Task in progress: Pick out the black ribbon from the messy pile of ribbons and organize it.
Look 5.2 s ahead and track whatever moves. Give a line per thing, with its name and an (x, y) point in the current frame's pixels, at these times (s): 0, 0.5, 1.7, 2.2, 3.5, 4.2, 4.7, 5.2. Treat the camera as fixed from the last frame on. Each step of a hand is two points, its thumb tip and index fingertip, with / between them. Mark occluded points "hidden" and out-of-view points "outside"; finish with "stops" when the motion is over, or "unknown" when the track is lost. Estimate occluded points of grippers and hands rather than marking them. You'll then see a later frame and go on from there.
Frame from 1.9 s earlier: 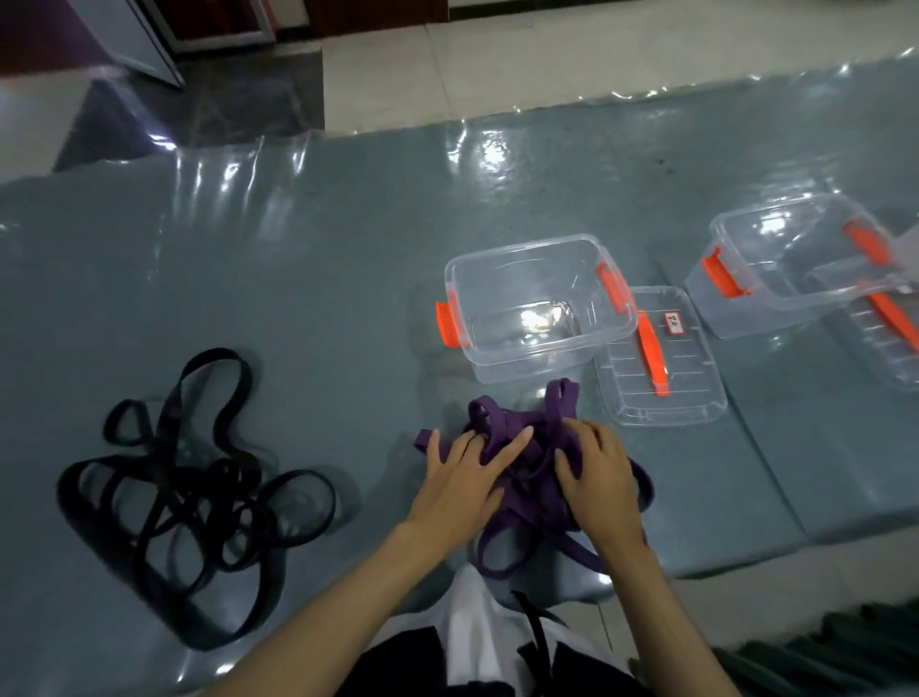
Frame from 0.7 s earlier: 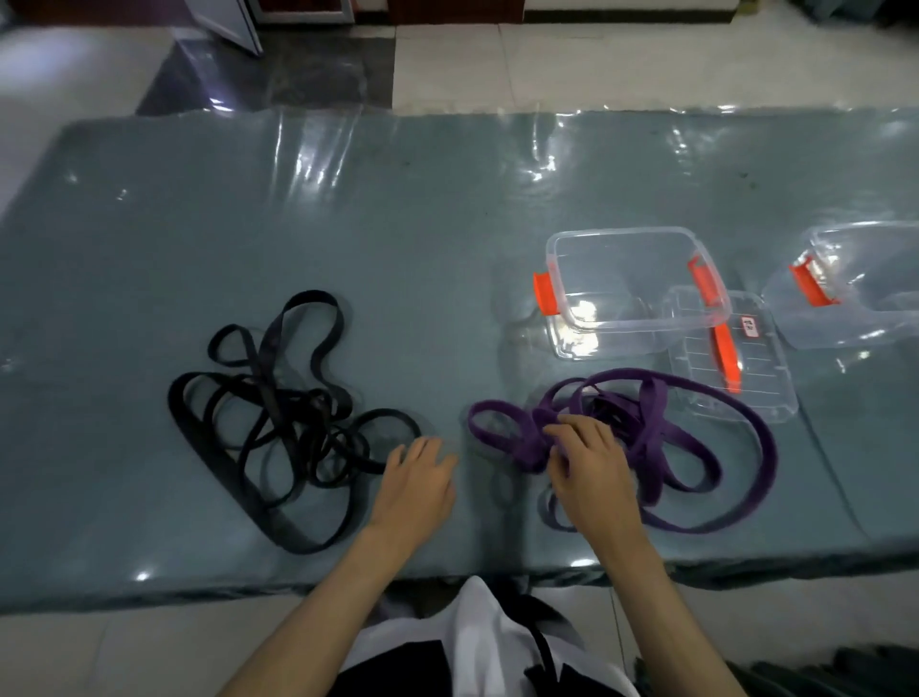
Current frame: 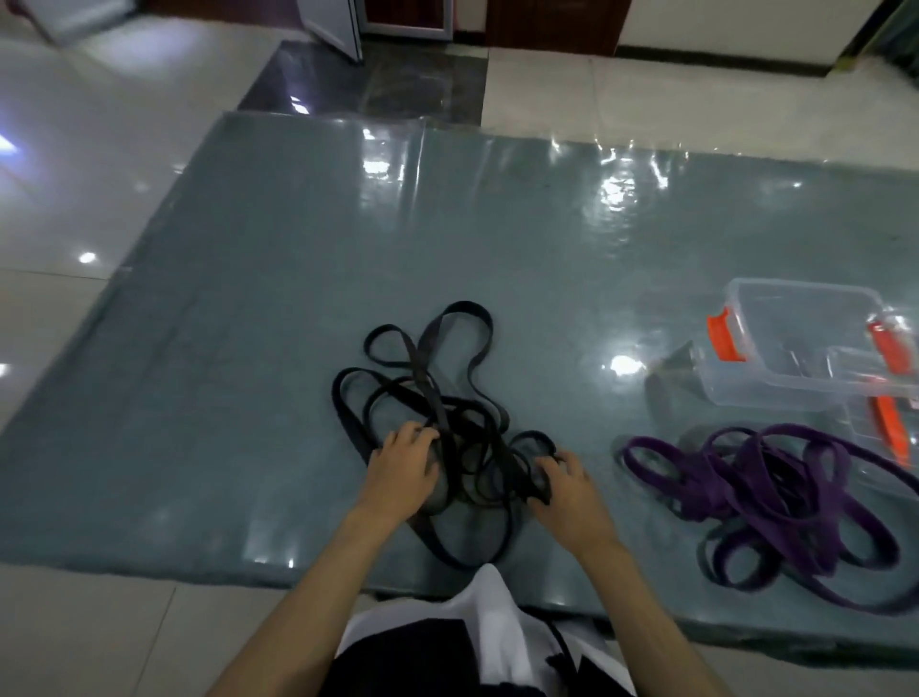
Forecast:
thin black ribbon: (457, 438) (452, 432) (416, 421) (425, 418) (432, 441) (419, 428) (433, 427) (453, 423)
wide black ribbon: (431, 424) (429, 409) (430, 412) (441, 415) (451, 423) (468, 408) (476, 418) (463, 420)
left hand: (437, 460)/(437, 433) (447, 420)/(430, 436) (357, 405)/(368, 365) (393, 386)/(394, 376) (383, 415)/(382, 408) (348, 376)/(338, 358) (416, 410)/(426, 402) (475, 476)/(457, 451)
right hand: (530, 505)/(536, 462) (525, 493)/(527, 469) (429, 399)/(430, 395) (439, 373)/(444, 357) (478, 444)/(469, 430) (506, 405)/(509, 391) (511, 406)/(519, 401) (490, 456)/(493, 455)

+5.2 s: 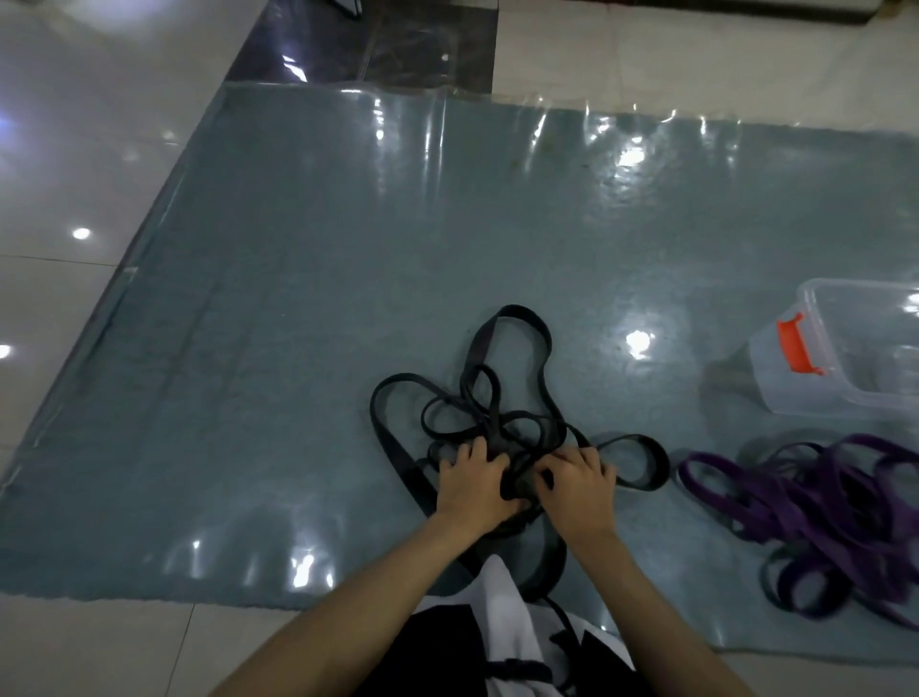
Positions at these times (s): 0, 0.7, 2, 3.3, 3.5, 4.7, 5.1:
thin black ribbon: (495, 438) (464, 426) (610, 486) outside outside outside outside
left hand: (526, 501)/(503, 471) (469, 452)/(466, 436) (626, 486)/(621, 467) outside outside outside outside
right hand: (540, 477)/(542, 475) (537, 510)/(532, 505) (660, 529)/(665, 503) outside outside outside outside

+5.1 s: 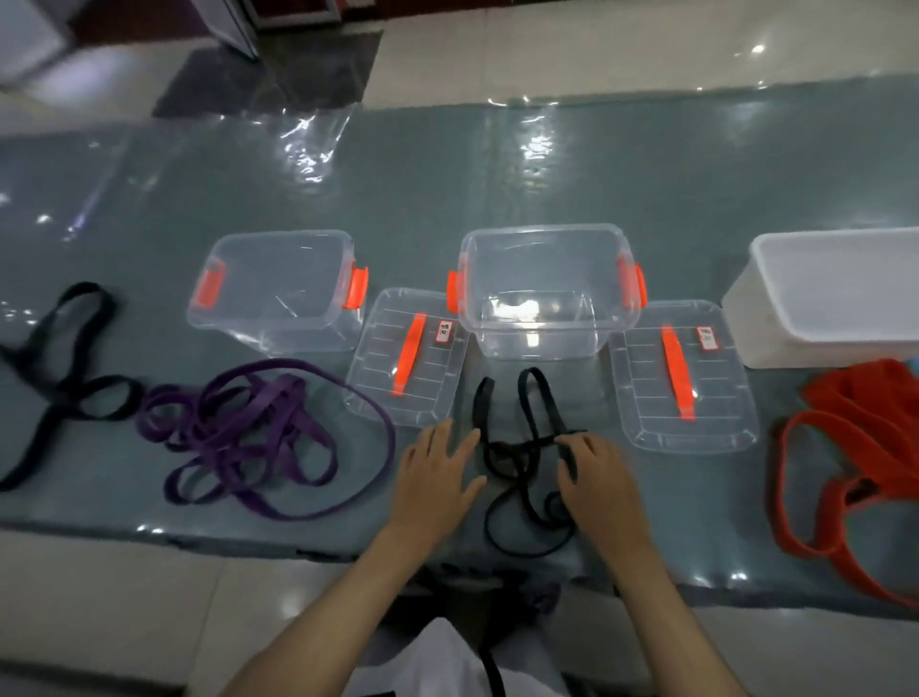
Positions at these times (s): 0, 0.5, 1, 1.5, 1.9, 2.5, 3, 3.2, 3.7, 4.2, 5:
wide black ribbon: (60, 385) (60, 385) (60, 385) (60, 385) (60, 385) (81, 382) (74, 382) (78, 384) (49, 397) (45, 421) (47, 403)
left hand: (483, 471)/(473, 422) (276, 471)/(274, 435) (107, 469)/(114, 446) (16, 459)/(21, 441) outside/(2, 423) outside/(20, 350) outside outside/(26, 346) outside outside outside
right hand: (565, 466)/(565, 445) (358, 460)/(355, 449) (163, 447)/(169, 439) (72, 430)/(79, 425) (50, 419)/(62, 387) (89, 394)/(95, 391) (82, 401)/(87, 395) (78, 410)/(86, 403) (74, 417)/(78, 410) (68, 436)/(70, 430) (52, 426)/(58, 424)

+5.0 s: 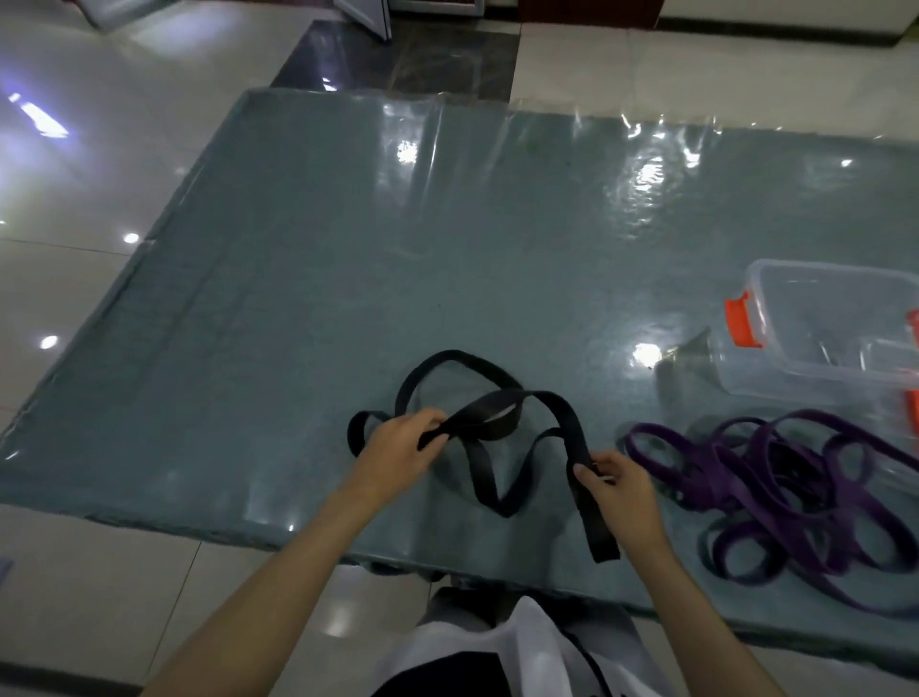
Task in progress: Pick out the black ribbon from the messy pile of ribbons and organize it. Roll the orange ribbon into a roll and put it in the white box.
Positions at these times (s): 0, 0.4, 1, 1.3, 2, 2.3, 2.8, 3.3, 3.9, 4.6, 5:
wide black ribbon: (485, 428) (585, 449) outside outside outside outside outside outside stops
left hand: (445, 436)/(446, 424) (585, 419)/(578, 412) outside outside outside outside outside outside outside outside outside
right hand: (576, 469)/(580, 466) (652, 457)/(654, 449) outside outside outside outside outside outside outside outside outside

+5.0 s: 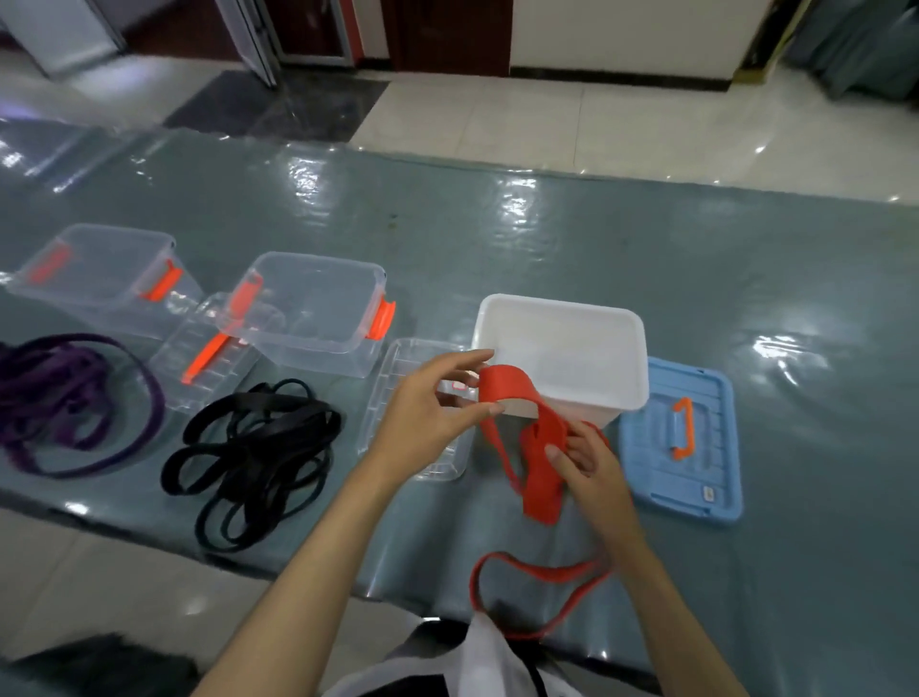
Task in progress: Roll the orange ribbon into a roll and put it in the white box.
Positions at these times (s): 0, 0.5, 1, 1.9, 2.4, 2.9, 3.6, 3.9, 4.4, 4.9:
orange ribbon: (538, 460) (517, 415) (540, 384) (531, 395) (528, 366) (549, 345) (541, 333) (538, 336) (540, 323) (560, 306)
left hand: (496, 408)/(487, 353) (494, 351)/(483, 286) (528, 348)/(532, 277) (533, 390)/(526, 338) (540, 385)/(527, 319) (563, 368)/(554, 289) (542, 357)/(536, 301) (542, 364)/(543, 310) (552, 334)/(539, 303) (556, 317)/(568, 274)
right hand: (545, 453)/(553, 420) (509, 384)/(522, 356) (577, 337)/(570, 312) (566, 361)/(589, 374) (561, 369)/(562, 341) (567, 330)/(574, 343) (565, 314)/(596, 301) (559, 315)/(574, 308) (566, 317)/(544, 317) (575, 309)/(542, 307)

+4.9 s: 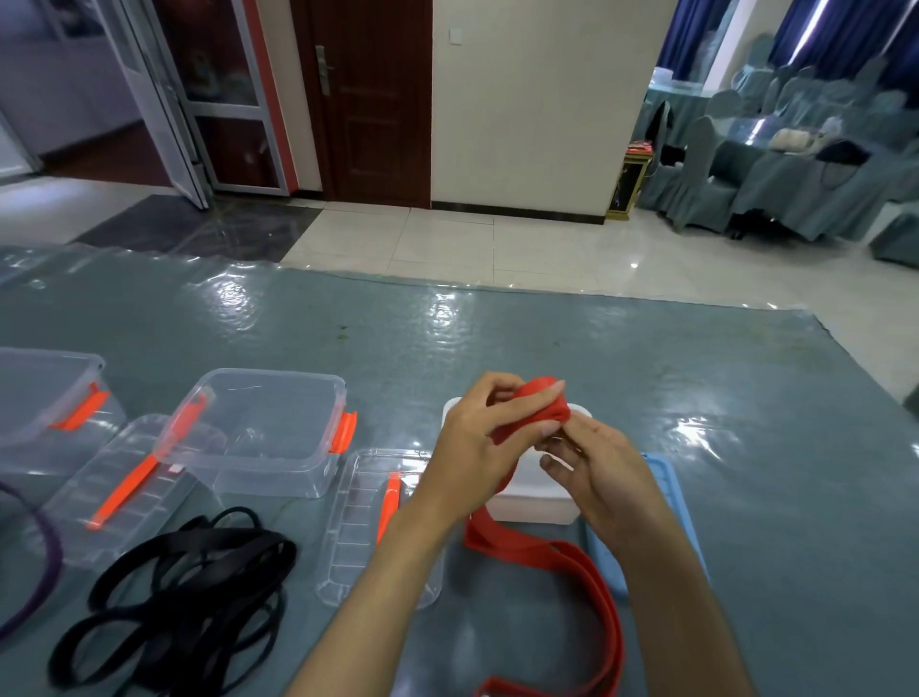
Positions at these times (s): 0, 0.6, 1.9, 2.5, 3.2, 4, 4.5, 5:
orange ribbon: (534, 408) (533, 385) (511, 376) (523, 375) (522, 371) (528, 359) (549, 365) (556, 361)
left hand: (544, 420)/(550, 381) (534, 395)/(519, 362) (521, 375)/(501, 340) (526, 384)/(519, 341) (520, 379)/(501, 352) (526, 357)/(507, 308) (546, 378)/(529, 332) (540, 367)/(534, 329)
right hand: (556, 411)/(530, 412) (563, 380)/(561, 359) (522, 400)/(537, 370) (546, 374)/(556, 373) (538, 368)/(553, 340) (549, 368)/(562, 370) (573, 364)/(592, 322) (578, 364)/(593, 334)

